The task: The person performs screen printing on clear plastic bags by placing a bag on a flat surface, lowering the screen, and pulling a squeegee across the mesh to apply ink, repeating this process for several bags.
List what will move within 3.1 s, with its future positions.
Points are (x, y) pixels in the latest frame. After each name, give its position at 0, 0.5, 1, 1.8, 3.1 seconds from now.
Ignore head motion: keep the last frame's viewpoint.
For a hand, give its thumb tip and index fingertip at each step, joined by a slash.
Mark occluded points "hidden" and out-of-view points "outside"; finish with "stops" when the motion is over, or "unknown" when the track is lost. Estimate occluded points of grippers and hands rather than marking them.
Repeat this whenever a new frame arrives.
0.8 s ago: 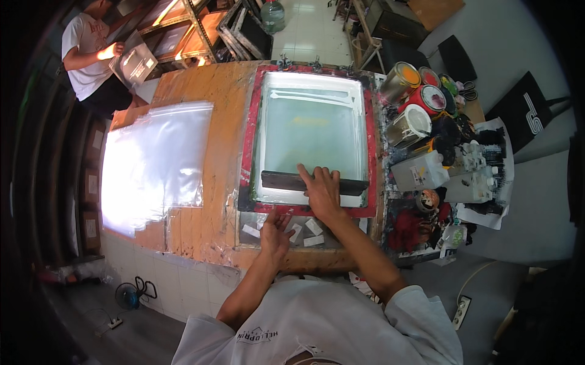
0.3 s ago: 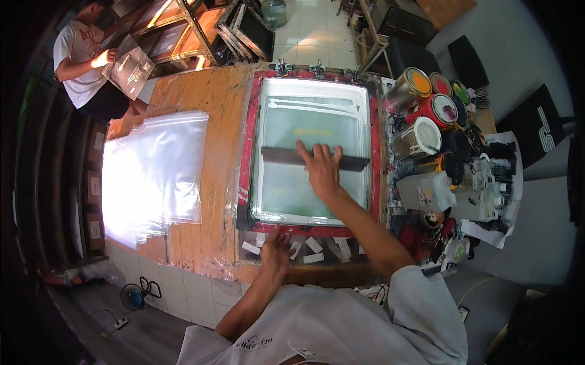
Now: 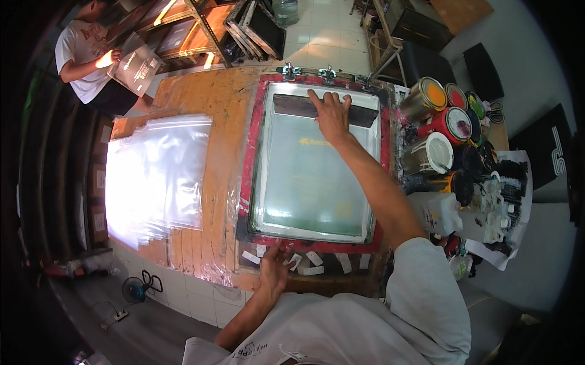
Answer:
black squeegee: (325, 110) (320, 128) (322, 223) hidden hidden
red-framed printing screen: (316, 164) (314, 165) (314, 168) (307, 44) (317, 60)
clear plastic bag with white logo: hidden hidden hidden (316, 159) (128, 111)
blank clear plastic bag: (170, 173) (170, 173) (170, 173) (170, 173) (201, 173)
left hand: (276, 240)/(281, 245) (279, 244)/(280, 243) (269, 249)/(266, 229) (285, 105)/(285, 104) (180, 186)/(157, 185)
right hand: (319, 116)/(310, 91) (319, 130)/(303, 113) (298, 230)/(302, 198) outside outside

